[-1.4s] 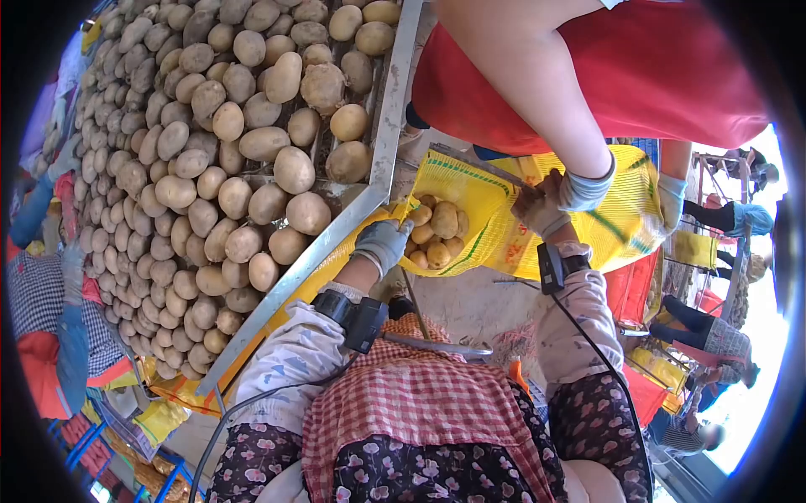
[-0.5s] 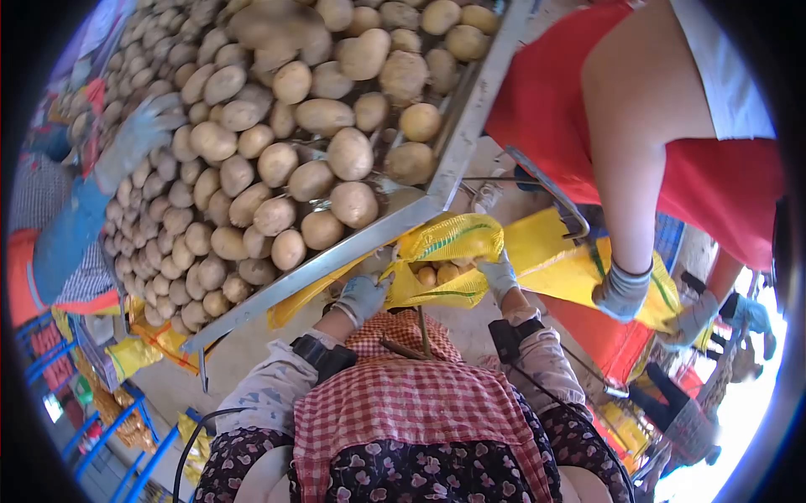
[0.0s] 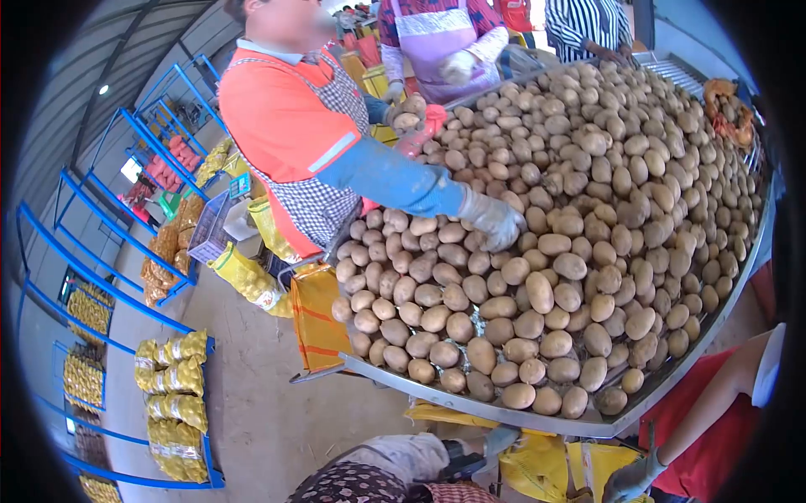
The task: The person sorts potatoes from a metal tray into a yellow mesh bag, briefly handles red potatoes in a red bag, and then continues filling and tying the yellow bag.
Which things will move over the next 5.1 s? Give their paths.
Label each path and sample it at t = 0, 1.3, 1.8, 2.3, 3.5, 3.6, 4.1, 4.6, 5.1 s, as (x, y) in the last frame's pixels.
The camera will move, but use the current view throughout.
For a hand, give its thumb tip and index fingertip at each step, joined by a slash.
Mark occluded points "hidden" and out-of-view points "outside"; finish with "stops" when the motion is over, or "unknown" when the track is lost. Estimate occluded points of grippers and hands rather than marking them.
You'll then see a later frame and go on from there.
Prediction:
yellow mesh bag of potatoes: (533, 465) (357, 433) (322, 411) (245, 342) (267, 270) stops
left hand: (520, 439)/(517, 442) (304, 429)/(304, 435) (270, 405)/(278, 409) (210, 326)/(209, 329) (229, 280)/(233, 277) (225, 274)/(231, 273) (258, 303)/(266, 296) (383, 329)/(391, 294) (397, 344)/(418, 319)
right hand: (588, 477)/(580, 475) (382, 439)/(381, 442) (344, 414)/(341, 419) (252, 317)/(249, 322) (267, 310)/(270, 312) (256, 312)/(264, 313) (281, 403)/(278, 406) (350, 469)/(359, 466) (456, 384)/(472, 373)

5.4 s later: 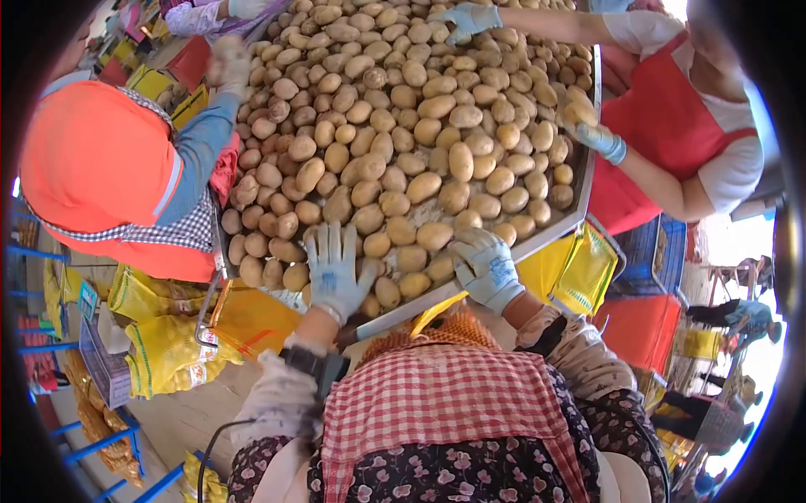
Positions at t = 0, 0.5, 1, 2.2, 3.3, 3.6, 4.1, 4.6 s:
pair of large potatoes: hidden hidden hidden hidden hidden (479, 149) (483, 132) (498, 193)
left hand: (366, 264)/(348, 227) (402, 216)/(383, 180) (385, 173)/(375, 147) (448, 163)/(445, 116) (395, 178)/(386, 153) (415, 172)/(407, 140) (419, 164)/(401, 118) (484, 185)/(476, 144)
right hand: (457, 262)/(454, 243) (463, 190)/(472, 158) (453, 180)/(450, 161) (504, 157)/(505, 135) (473, 137)/(477, 125) (468, 147)/(478, 133) (480, 135)/(477, 121) (519, 175)/(474, 182)

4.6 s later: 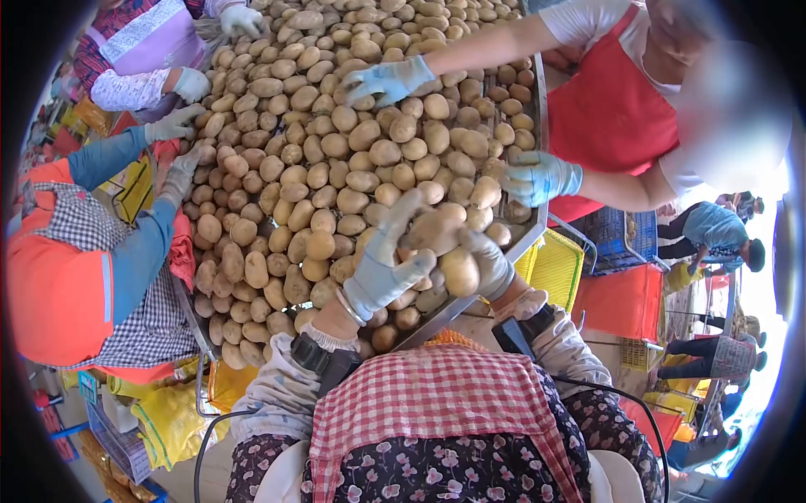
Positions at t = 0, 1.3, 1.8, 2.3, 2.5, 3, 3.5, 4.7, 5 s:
blemished brown potato: hidden (482, 189) (501, 232) (625, 286) (634, 292) (583, 323) (580, 366) hidden hidden
left hand: (430, 252)/(416, 202) (351, 338)/(316, 319) (387, 298)/(364, 261) (385, 291)/(366, 259) (387, 291)/(367, 258) (383, 284)/(361, 251) (382, 267)/(365, 240) (526, 312)/(513, 305) (533, 314)/(526, 306)
right hand: (466, 228)/(422, 241) (476, 202)/(480, 170) (494, 241)/(501, 213) (630, 284)/(626, 287) (653, 286)/(644, 281) (594, 315)/(588, 315) (592, 356)/(587, 354) (638, 322)/(634, 324) (613, 305)/(612, 305)

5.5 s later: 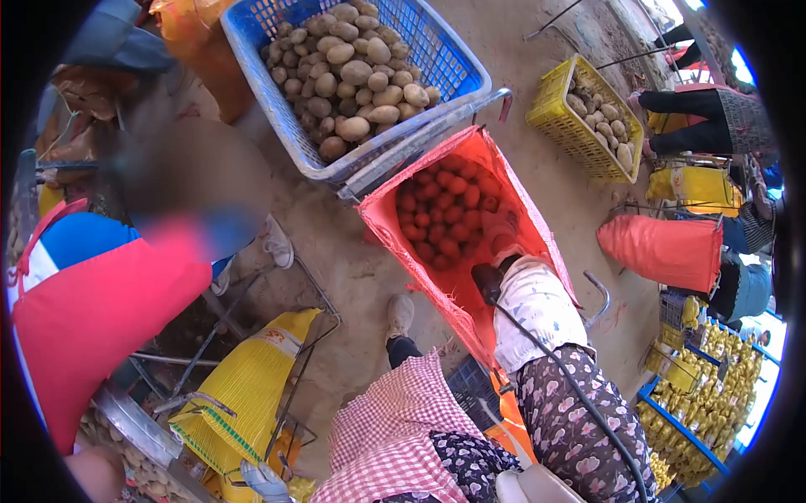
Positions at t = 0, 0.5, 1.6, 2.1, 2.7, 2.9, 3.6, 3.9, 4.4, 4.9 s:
large oblong potato: hidden hidden hidden hidden hidden hidden hidden hidden (155, 489) outside
left hand: (263, 464)/(253, 465) (264, 461)/(261, 461) outside outside (176, 501)/(167, 497) outside outside outside outside outside
right hand: (478, 208)/(488, 194) (416, 222)/(439, 170) outside (157, 479)/(143, 469) (145, 499)/(153, 499) (158, 494)/(155, 483) (160, 496)/(151, 489) (171, 496)/(163, 489) (161, 494)/(148, 484) outside

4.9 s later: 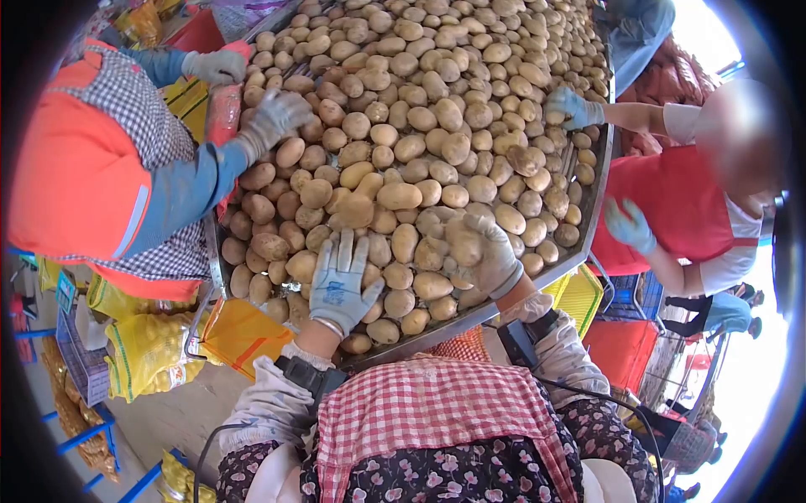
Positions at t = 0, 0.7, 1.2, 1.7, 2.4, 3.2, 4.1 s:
handful of brown potatoes: hidden hidden (490, 267) (458, 285) (446, 271) (426, 201) (462, 191)
left hand: (376, 278)/(362, 233) (391, 314)/(342, 282) (377, 282)/(354, 264) (432, 301)/(410, 267) (385, 290)/(364, 251) (319, 240)/(306, 229) (327, 251)/(311, 225)
right hand: (474, 213)/(439, 215) (577, 272)/(578, 259) (486, 280)/(479, 272) (477, 267)/(449, 256) (458, 265)/(423, 261) (420, 220)/(423, 187) (480, 161)/(436, 166)

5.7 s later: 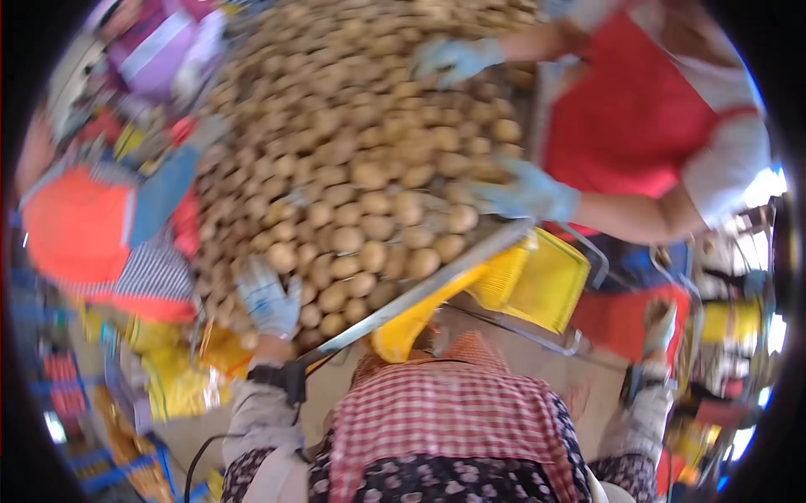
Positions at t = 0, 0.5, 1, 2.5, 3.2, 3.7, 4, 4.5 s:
handful of tan potatoes: hidden hidden hidden (296, 240) (286, 219) (319, 227) (349, 234) (437, 263)
left hand: (294, 280)/(258, 255) (295, 315)/(269, 285) (282, 323)/(258, 294) (267, 259)/(253, 236) (270, 252)/(257, 242) (284, 232)/(271, 201) (278, 273)/(268, 253) (324, 279)/(303, 237)
right hand: (671, 302)/(660, 296) (408, 301)/(391, 259) (325, 326)/(305, 301) (289, 222)/(286, 231) (267, 210)/(284, 212) (332, 193)/(303, 203) (372, 203)/(340, 205) (474, 235)/(426, 239)

